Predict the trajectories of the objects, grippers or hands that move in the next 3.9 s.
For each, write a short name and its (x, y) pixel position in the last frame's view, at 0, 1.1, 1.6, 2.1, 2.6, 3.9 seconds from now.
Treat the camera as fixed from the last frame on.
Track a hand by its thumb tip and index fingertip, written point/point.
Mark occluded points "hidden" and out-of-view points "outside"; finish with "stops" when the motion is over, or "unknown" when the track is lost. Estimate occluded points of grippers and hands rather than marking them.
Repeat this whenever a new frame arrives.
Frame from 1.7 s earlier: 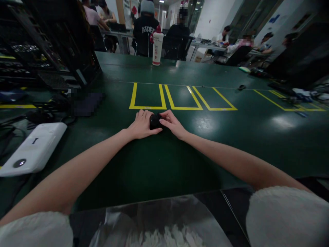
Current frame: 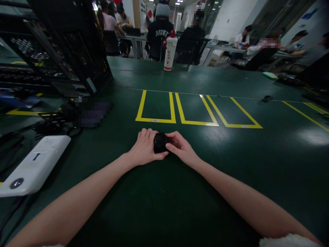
left hand: (166, 154)/(160, 137) (166, 153)/(160, 136) (166, 153)/(160, 137) (166, 153)/(160, 137) (166, 153)/(160, 137) (164, 146)/(157, 124)

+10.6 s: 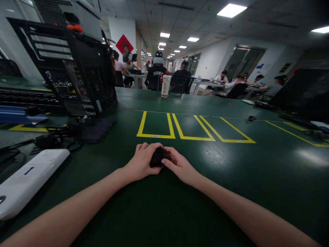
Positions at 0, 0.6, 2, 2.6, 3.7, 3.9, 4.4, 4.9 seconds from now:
left hand: (160, 167)/(164, 148) (160, 167)/(163, 148) (160, 167)/(163, 148) (160, 167)/(163, 148) (161, 168)/(164, 148) (160, 167)/(161, 144) (163, 168)/(160, 141) (159, 167)/(162, 146)
right hand: (163, 162)/(160, 150) (163, 164)/(161, 152) (163, 163)/(162, 153) (164, 163)/(163, 153) (161, 161)/(161, 153) (160, 160)/(162, 153) (162, 155)/(164, 149) (160, 161)/(162, 153)

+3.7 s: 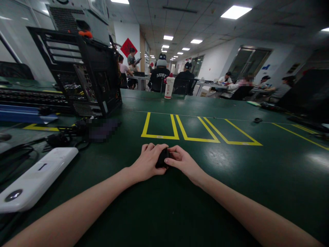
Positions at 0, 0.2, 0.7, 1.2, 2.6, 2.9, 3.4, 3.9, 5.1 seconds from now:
left hand: (166, 168)/(169, 148) (165, 167)/(166, 144) (168, 168)/(165, 141) (164, 167)/(167, 146) (168, 167)/(164, 144) stops

